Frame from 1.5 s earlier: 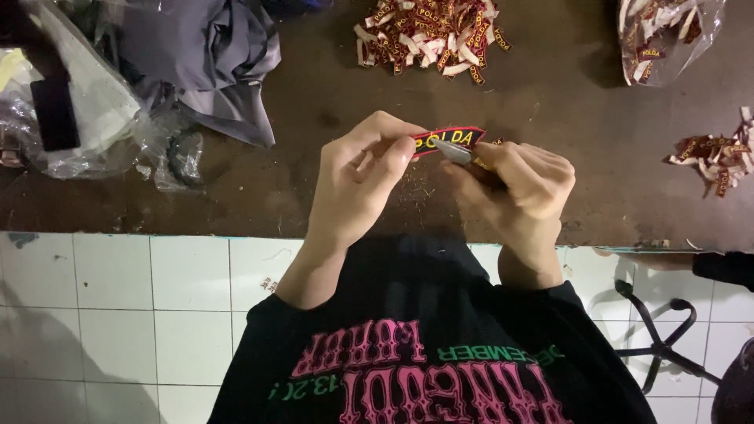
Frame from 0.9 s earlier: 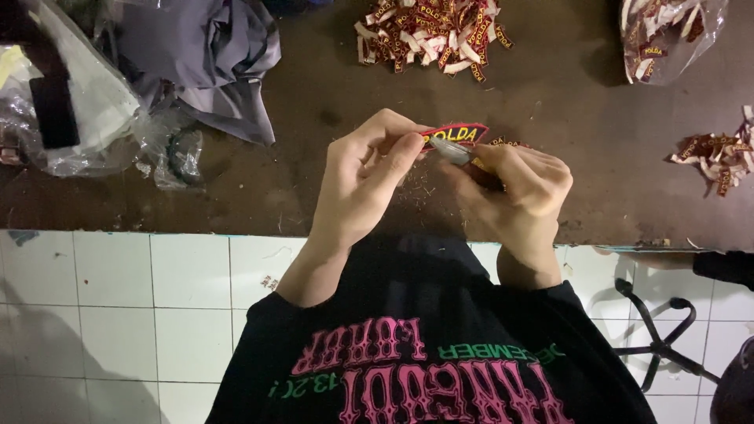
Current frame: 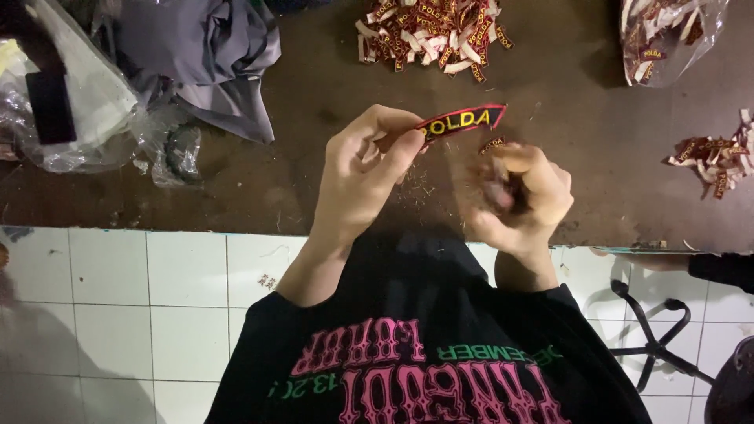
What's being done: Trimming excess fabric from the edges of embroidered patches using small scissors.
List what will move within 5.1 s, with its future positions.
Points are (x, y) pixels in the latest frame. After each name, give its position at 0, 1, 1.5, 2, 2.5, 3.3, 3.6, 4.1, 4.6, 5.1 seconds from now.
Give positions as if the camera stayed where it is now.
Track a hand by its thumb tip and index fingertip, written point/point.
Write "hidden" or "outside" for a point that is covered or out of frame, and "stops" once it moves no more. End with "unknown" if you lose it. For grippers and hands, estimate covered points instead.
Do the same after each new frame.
small thread snips: (497, 191) (470, 173) (464, 161) (463, 164) (471, 155) (457, 159) (462, 164) (463, 164) (514, 164) (530, 150)
red-edged POLDA patch: (459, 120) (461, 119) (456, 129) (458, 129) (453, 126) (445, 128) (455, 130) (455, 134) (454, 136) (449, 155)
left hand: (419, 135)/(427, 126) (419, 139)/(428, 138) (417, 144)/(429, 149) (420, 142)/(430, 144) (421, 144)/(430, 139) (415, 149)/(424, 148) (418, 147)/(429, 145) (419, 149)/(431, 145) (415, 152)/(425, 147) (385, 126)/(411, 147)
right hand: (463, 198)/(488, 169) (450, 187)/(474, 155) (445, 167)/(467, 163) (445, 168)/(469, 163) (448, 160)/(478, 157) (440, 164)/(455, 159) (447, 173)/(466, 163) (449, 168)/(466, 166) (482, 172)/(501, 155) (478, 145)/(481, 163)

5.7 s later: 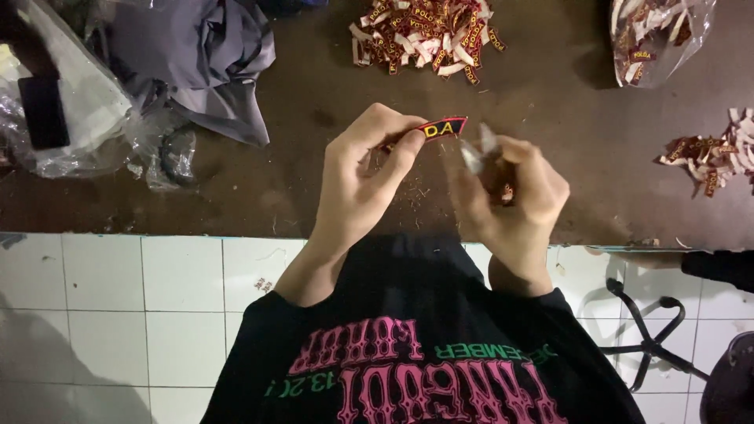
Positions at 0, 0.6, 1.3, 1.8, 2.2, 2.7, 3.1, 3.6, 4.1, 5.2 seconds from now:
small thread snips: (488, 165) (473, 162) (468, 164) (465, 169) (462, 169) (460, 169) (462, 165) (471, 166) (528, 161) (469, 179)
red-edged POLDA patch: (425, 131) (428, 136) (417, 137) (418, 146) (424, 146) (425, 146) (428, 145) (429, 148) (435, 152) (454, 155)
left hand: (417, 136)/(429, 136) (436, 145)/(435, 140) (425, 146)/(428, 146) (420, 150)/(429, 143) (423, 152)/(434, 142) (427, 154)/(434, 144) (428, 155)/(435, 145) (426, 157)/(443, 145) (437, 163)/(449, 152) (431, 156)/(439, 154)
right hand: (460, 163)/(486, 155) (451, 166)/(482, 164) (451, 171)/(467, 157) (450, 171)/(462, 163) (445, 176)/(461, 164) (444, 174)/(459, 166) (445, 175)/(460, 166) (454, 171)/(472, 161) (481, 184)/(509, 134) (443, 186)/(475, 166)

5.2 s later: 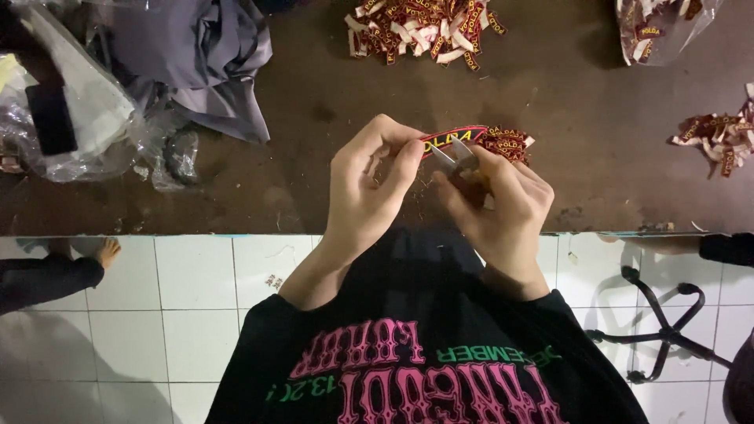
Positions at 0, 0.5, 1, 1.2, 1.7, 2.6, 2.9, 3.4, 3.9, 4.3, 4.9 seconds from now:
small thread snips: (463, 166) (469, 176) (453, 180) (448, 183) (443, 185) (510, 136) (503, 138) (474, 152) (473, 153) (503, 189) (473, 172)
red-edged POLDA patch: (443, 141) (449, 149) (439, 161) (431, 164) (428, 166) (435, 152) (424, 133) (428, 127) (433, 139) (428, 143) (424, 156)
left hand: (419, 143)/(429, 142) (423, 158)/(431, 152) (414, 167)/(422, 169) (409, 171)/(416, 169) (400, 171)/(410, 170) (410, 151)/(426, 160) (426, 143)/(434, 133) (427, 139)/(439, 124) (437, 144)/(445, 131) (432, 152)/(438, 142) (430, 163)/(435, 157)
right hand: (436, 174)/(468, 152) (449, 180)/(473, 166) (430, 188)/(448, 170) (433, 189)/(442, 172) (424, 193)/(439, 183) (458, 141)/(460, 153) (477, 148)/(494, 127) (451, 163)/(475, 149) (455, 169)/(476, 148) (472, 134)/(467, 140) (469, 130)/(464, 146)

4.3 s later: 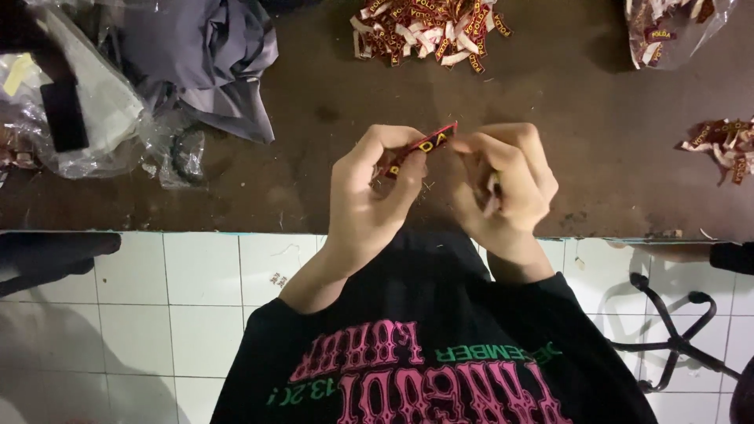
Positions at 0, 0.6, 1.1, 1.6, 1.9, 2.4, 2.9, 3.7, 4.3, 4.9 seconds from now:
small thread snips: (491, 194) (462, 176) (452, 166) (451, 163) (487, 156) (495, 131) (532, 123) (532, 149) (461, 163) (458, 162)
red-edged POLDA patch: (417, 147) (414, 160) (405, 146) (409, 144) (414, 146) (412, 143) (449, 128) (434, 131) (439, 128) (446, 138)
left hand: (421, 156)/(427, 146) (419, 167)/(424, 161) (404, 153)/(409, 139) (409, 155)/(415, 141) (414, 156)/(417, 146) (411, 147)/(416, 146) (301, 119)/(373, 144) (416, 130)/(419, 147) (411, 132)/(427, 139) (416, 140)/(427, 152)
right hand: (461, 138)/(456, 144) (459, 135)/(453, 150) (430, 175)/(458, 157) (430, 169)/(449, 162) (453, 158)/(473, 130) (455, 132)/(461, 101) (477, 117)/(481, 127) (481, 156)/(536, 117) (437, 167)/(471, 151) (437, 172)/(470, 160)

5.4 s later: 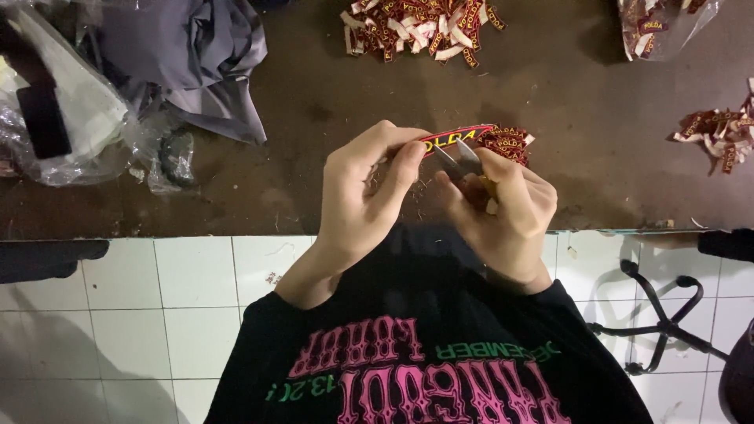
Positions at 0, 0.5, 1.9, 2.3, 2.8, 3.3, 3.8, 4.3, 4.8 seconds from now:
small thread snips: (464, 166) (458, 165) (523, 143) (520, 234) (527, 201) (561, 89) (504, 101) (487, 60) (496, 91)
red-edged POLDA patch: (449, 139) (447, 144) (447, 156) (441, 191) (443, 175) (542, 108) (488, 115) hidden hidden
left hand: (420, 147)/(434, 148) (420, 148)/(430, 163) (445, 173)/(443, 159) (409, 162)/(424, 165) (417, 172)/(419, 178) (362, 144)/(366, 103) (351, 154)/(373, 166) (348, 164)/(361, 148) (380, 168)/(400, 151)
right hand: (440, 174)/(473, 160) (442, 178)/(463, 160) (467, 148)/(477, 156) (463, 193)/(488, 197) (493, 191)/(506, 169) (544, 99)/(546, 107) (486, 107)/(507, 116) (481, 70)/(493, 68) (476, 104)/(474, 105)

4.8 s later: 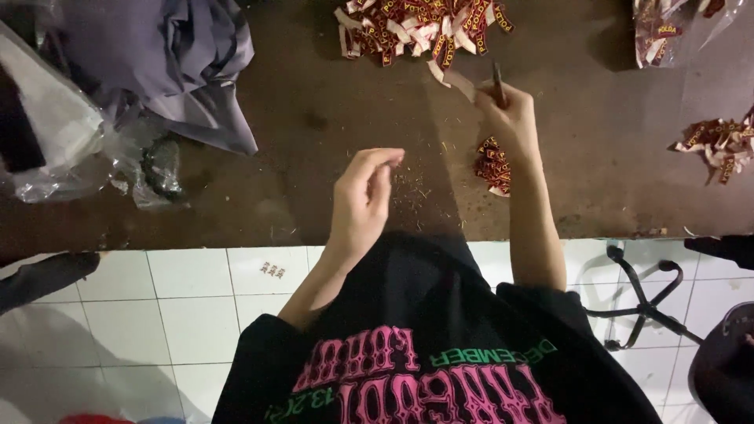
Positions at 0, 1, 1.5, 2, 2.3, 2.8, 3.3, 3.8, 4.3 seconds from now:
small thread snips: (498, 87) (505, 168) (478, 201) (486, 218) (463, 187) (459, 186) (447, 181) (478, 202) (462, 187)
red-edged POLDA patch: (464, 86) (435, 182) (422, 178) (390, 152) (418, 173) (425, 171) (428, 171) (422, 176) (435, 159)
left hand: (382, 169)/(403, 152) (429, 196)/(432, 190) (422, 189)/(430, 182) (383, 160)/(393, 152) (410, 182)/(423, 169) (417, 188)/(427, 172) (418, 184)/(431, 173) (417, 187)/(426, 170) (418, 181)/(430, 156)
right hand: (478, 100)/(475, 102) (457, 167)/(445, 167) (449, 170)/(448, 175) (458, 215)/(469, 206) (446, 200)/(466, 172) (442, 196)/(462, 175) (441, 198)/(453, 175) (432, 186)/(446, 169) (445, 166)/(443, 174)

